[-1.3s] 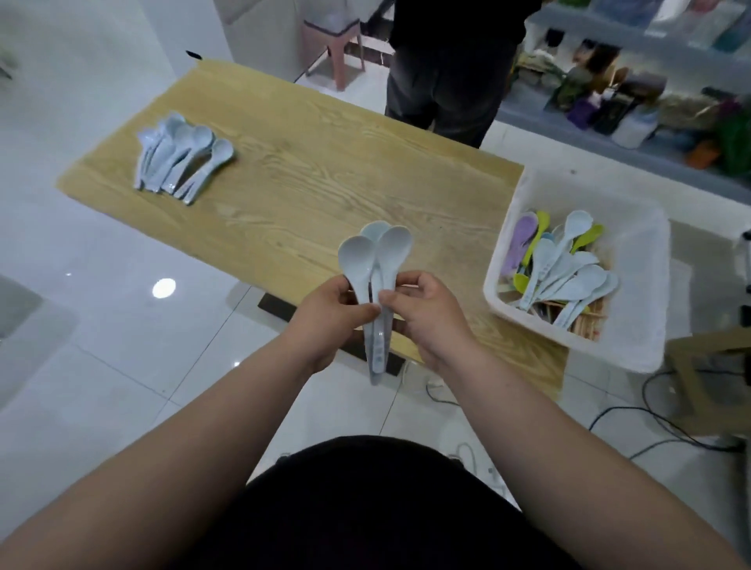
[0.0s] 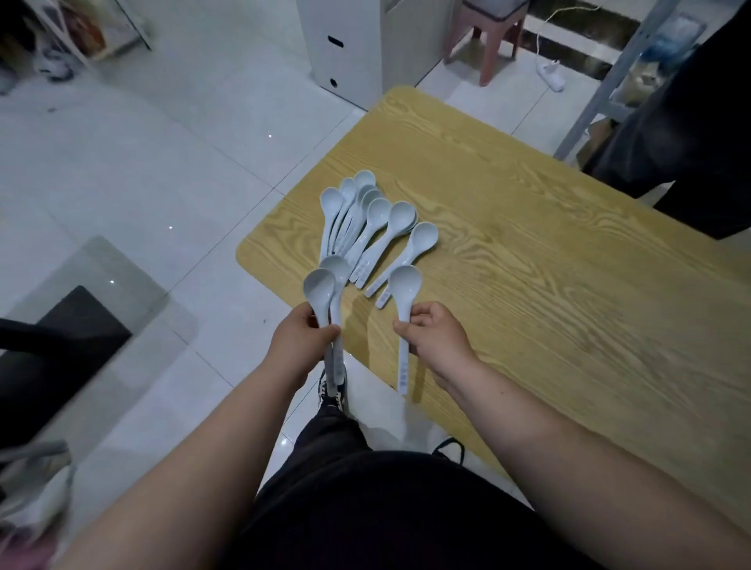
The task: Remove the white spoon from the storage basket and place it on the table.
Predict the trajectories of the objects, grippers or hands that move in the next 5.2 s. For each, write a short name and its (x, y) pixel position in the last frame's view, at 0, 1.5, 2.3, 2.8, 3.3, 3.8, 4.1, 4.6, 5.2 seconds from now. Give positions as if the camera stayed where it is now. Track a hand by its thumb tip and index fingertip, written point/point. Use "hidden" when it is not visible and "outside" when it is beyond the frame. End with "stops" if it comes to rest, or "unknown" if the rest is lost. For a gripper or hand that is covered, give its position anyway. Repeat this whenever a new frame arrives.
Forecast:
pair of pale blue soup spoons: (329, 311) (335, 228) (327, 228) stops
pale blue soup spoon: (404, 317) (383, 261) stops
left hand: (334, 329)/(332, 320) (341, 250)/(349, 215) (395, 360)/(421, 358) outside outside outside outside outside outside
right hand: (393, 319)/(406, 311) (373, 268)/(392, 253) (444, 453)/(460, 435) outside outside outside outside outside outside

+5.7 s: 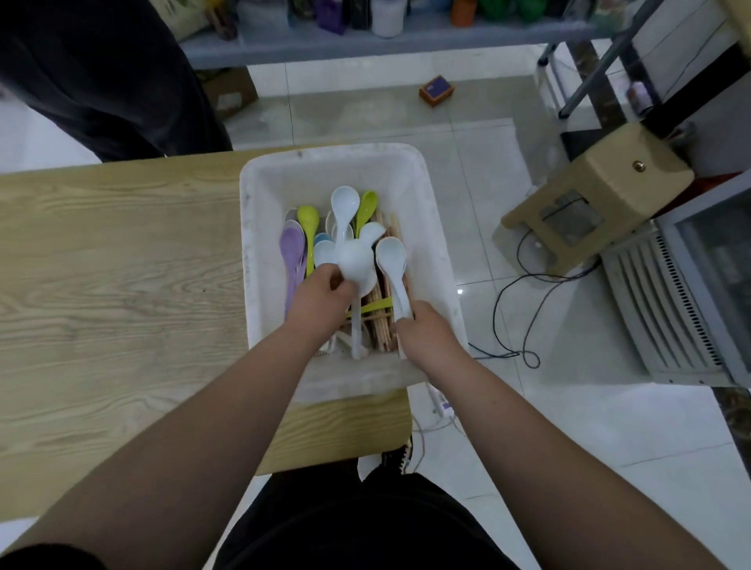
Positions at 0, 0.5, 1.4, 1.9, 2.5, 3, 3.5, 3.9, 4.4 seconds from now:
pale blue soup spoon: (357, 288) (306, 358) outside outside outside outside outside outside outside
pair of pale blue soup spoons: (397, 282) (328, 332) outside outside outside outside outside outside outside
left hand: (349, 283)/(344, 291) (309, 332)/(316, 327) outside outside outside outside outside outside outside
right hand: (403, 322)/(394, 319) (355, 378)/(339, 378) outside outside outside outside outside outside outside

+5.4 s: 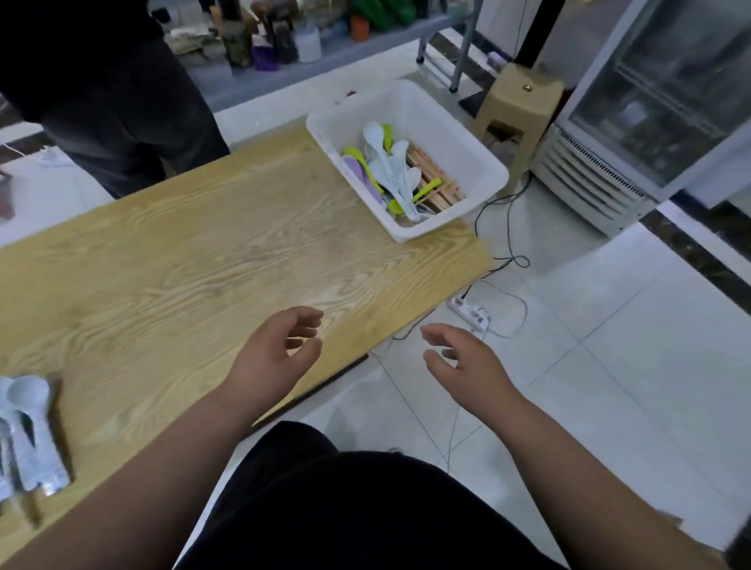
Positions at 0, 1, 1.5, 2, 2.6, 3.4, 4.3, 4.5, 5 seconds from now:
bunch of pale blue soup spoons: hidden (412, 143) (401, 166) (390, 183) (381, 164) (396, 160) (374, 172) (371, 171) (368, 218)
pale blue soup spoon: (380, 153) (380, 153) (380, 153) (380, 153) (380, 153) (380, 153) (369, 153) (384, 142) (380, 183)
left hand: (316, 340)/(321, 316) (398, 175)/(399, 161) (399, 180)/(389, 180) (394, 191)/(383, 193) (386, 177)/(387, 169) (409, 167)/(405, 158) (381, 178)/(369, 173) (381, 178)/(368, 170) (382, 218)/(361, 221)
right hand: (426, 353)/(418, 332) (456, 159)/(443, 151) (409, 153)/(419, 151) (386, 171)/(399, 162) (409, 151)/(410, 149) (411, 147)/(406, 136) (385, 180)/(389, 178) (395, 166)/(406, 165) (409, 217)/(408, 214)

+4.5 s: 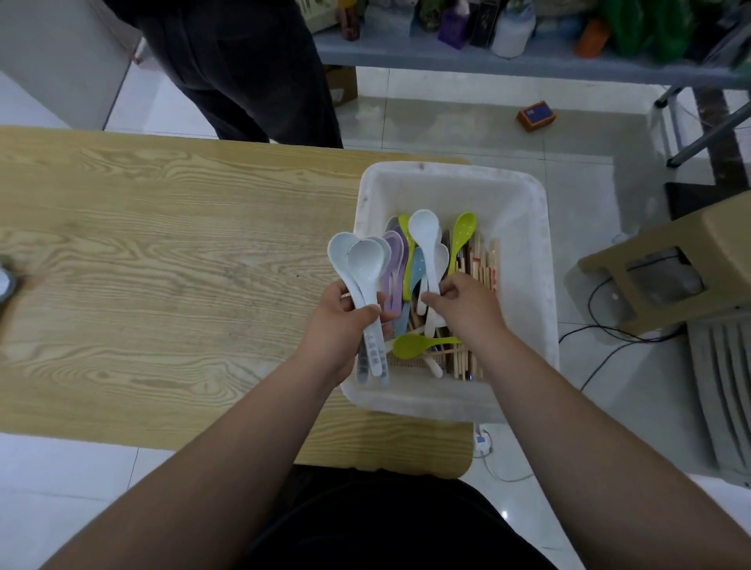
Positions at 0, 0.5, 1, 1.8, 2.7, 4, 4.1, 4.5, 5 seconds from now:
bunch of pale blue soup spoons: (365, 296) (287, 371) (91, 473) outside outside outside outside outside outside
pale blue soup spoon: (429, 256) (311, 354) (108, 458) outside outside outside stops
left hand: (373, 310)/(368, 289) (310, 379)/(294, 358) (116, 486)/(95, 455) outside outside outside outside outside outside
right hand: (424, 292)/(440, 297) (326, 415)/(334, 405) (100, 494)/(131, 457) outside outside outside outside outside (9, 530)/(10, 509)

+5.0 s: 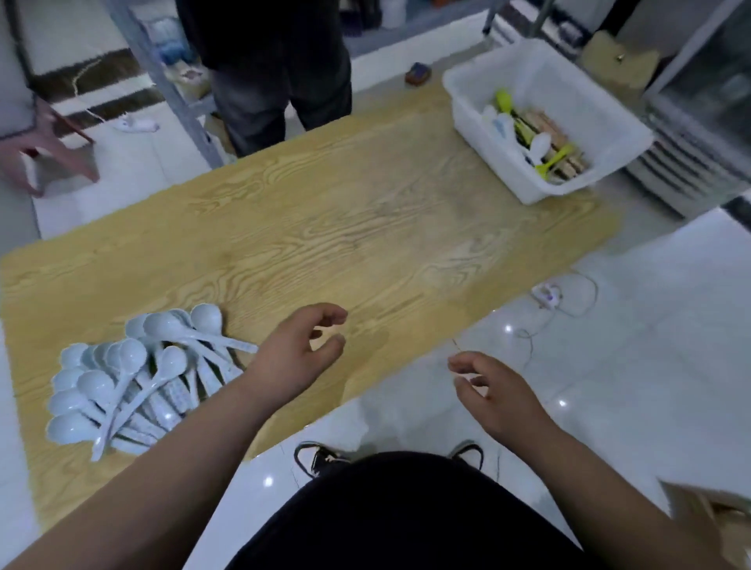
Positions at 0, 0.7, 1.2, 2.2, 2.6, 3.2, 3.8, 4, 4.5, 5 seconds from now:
white plastic spoon: (509, 138) (509, 138) (509, 138) (509, 138) (518, 133) (523, 123) (545, 87) (524, 87) (385, 175) (338, 239)
pair of white plastic spoons: hidden hidden hidden hidden hidden (530, 154) (559, 114) (552, 114) (426, 193) (315, 265)
small sky-blue spoon: (494, 139) (494, 139) (494, 139) (494, 139) (494, 139) (490, 144) (530, 144) (527, 149) stops
left hand: (339, 337)/(345, 317) (586, 313)/(599, 298) (626, 178)/(639, 163) (523, 139)/(515, 138) (509, 149)/(501, 151) (518, 145)/(504, 146) (548, 131)/(550, 138) (549, 137)/(555, 139) (437, 212)/(437, 219) (333, 288)/(335, 293)
right hand: (454, 379)/(445, 363) (683, 303)/(672, 290) (687, 233)/(676, 221) (531, 156)/(541, 135) (550, 141)/(553, 141) (555, 126)/(541, 121) (589, 84)/(575, 82) (567, 85)/(554, 83) (422, 164)/(411, 170) (372, 243)/(368, 246)

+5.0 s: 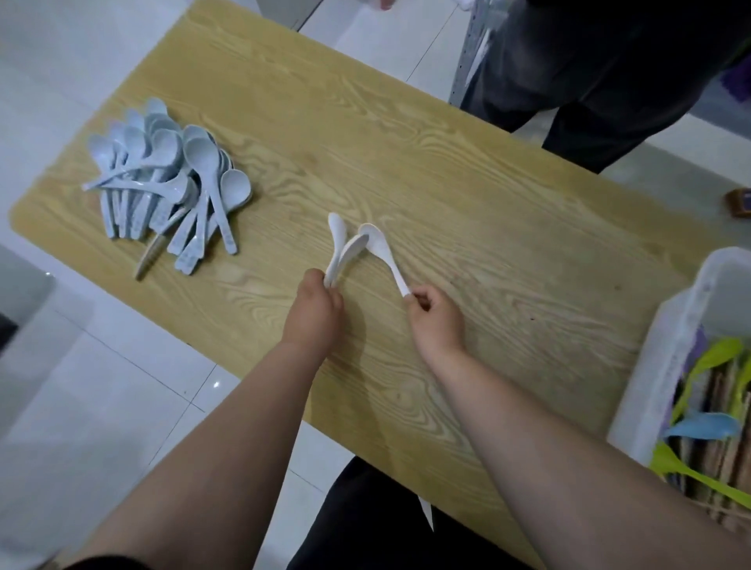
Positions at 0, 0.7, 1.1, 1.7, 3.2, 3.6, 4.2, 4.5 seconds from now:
white plastic spoon: (388, 257) (366, 254) stops
pair of white plastic spoons: (340, 253) (340, 234) (344, 253) stops
pair of white plastic spoons: hidden hidden hidden (700, 389) (728, 394) outside outside outside
white plastic spoon: hidden hidden hidden hidden (706, 508) (693, 495) outside outside
small sky-blue spoon: (698, 428) (698, 428) (698, 428) (698, 428) (698, 428) (698, 428) outside outside
lime green spoon: (692, 472) (692, 472) (692, 472) (695, 474) outside outside outside outside
purple plastic spoons: (668, 358) (668, 358) (668, 358) (693, 381) outside stops
left hand: (328, 287)/(324, 291) (340, 286)/(338, 267) (552, 390)/(567, 354) (664, 447)/(653, 424) (676, 415)/(666, 413) (700, 422)/(701, 412) (688, 490)/(710, 477) outside
right hand: (408, 296)/(403, 294) (379, 301)/(378, 264) (644, 406)/(632, 376) (690, 500)/(683, 491) outside/(748, 494) (748, 534)/(746, 521) outside outside

